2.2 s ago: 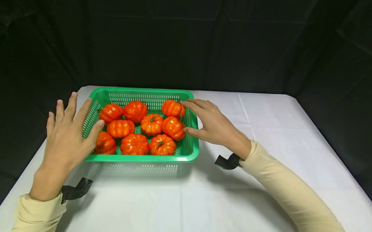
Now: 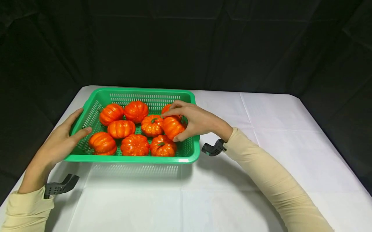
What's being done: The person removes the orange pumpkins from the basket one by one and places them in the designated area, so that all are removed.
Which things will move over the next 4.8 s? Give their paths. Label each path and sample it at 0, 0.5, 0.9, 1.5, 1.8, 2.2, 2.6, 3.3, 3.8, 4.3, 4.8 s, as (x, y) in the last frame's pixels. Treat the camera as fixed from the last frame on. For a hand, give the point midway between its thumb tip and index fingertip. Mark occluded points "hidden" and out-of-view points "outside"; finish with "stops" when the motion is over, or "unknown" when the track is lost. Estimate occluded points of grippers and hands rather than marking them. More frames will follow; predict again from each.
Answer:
small orange pumpkin: (174, 128) (176, 122) (181, 118) (207, 116) (217, 115) (221, 112) (220, 112) (219, 113) stops
right hand: (176, 128) (177, 124) (183, 120) (208, 117) (216, 115) (219, 111) (220, 109) (221, 111) (220, 112) (215, 102) (184, 105)

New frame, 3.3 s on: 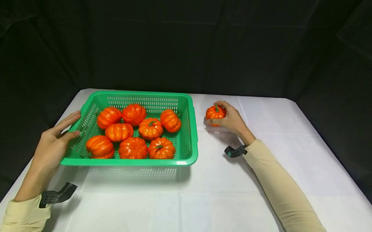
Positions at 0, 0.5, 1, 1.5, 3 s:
right hand: (218, 113) (217, 114) (212, 104) (182, 108) (176, 118)

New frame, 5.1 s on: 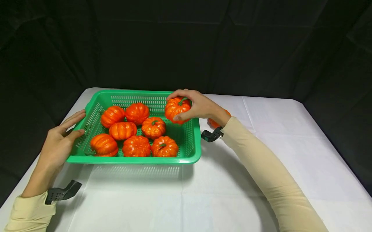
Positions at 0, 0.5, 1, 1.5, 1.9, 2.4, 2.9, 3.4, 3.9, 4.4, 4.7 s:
small orange pumpkin: hidden (192, 104) (213, 102) (230, 104) (240, 108) (243, 114) (238, 117) (234, 119) stops

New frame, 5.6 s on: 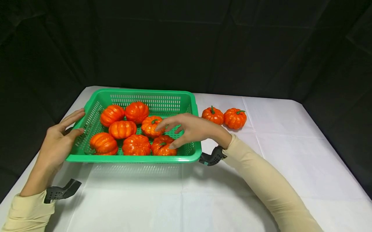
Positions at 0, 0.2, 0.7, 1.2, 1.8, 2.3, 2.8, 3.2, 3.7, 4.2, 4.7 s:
small orange pumpkin: (164, 146) (164, 146) (164, 146) (164, 146) (164, 146) (165, 147) (163, 145) (161, 141) (165, 135) (173, 128) (187, 120)
right hand: (171, 138) (172, 141) (174, 140) (175, 139) (174, 143) (174, 144) (172, 141) (170, 138) (172, 133) (180, 125) (194, 118)

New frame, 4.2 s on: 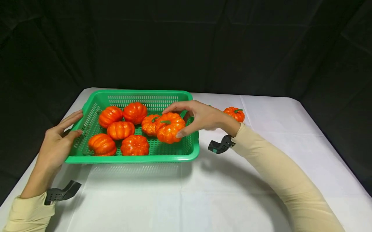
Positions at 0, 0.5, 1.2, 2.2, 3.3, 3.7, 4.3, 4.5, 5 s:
small orange pumpkin: (170, 128) (184, 120) (213, 115) (244, 107) (257, 110) (255, 115) (254, 118) stops
right hand: (177, 125) (192, 118) (220, 111) (249, 104) (262, 107) (260, 111) (257, 115) (257, 115) (260, 104)

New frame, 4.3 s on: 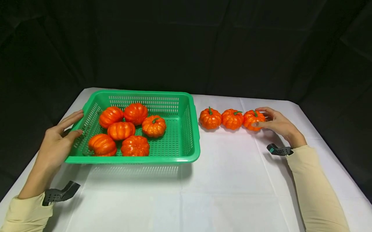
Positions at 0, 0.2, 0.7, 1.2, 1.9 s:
right hand: (257, 117) (257, 117) (261, 106) (234, 93) (184, 94)

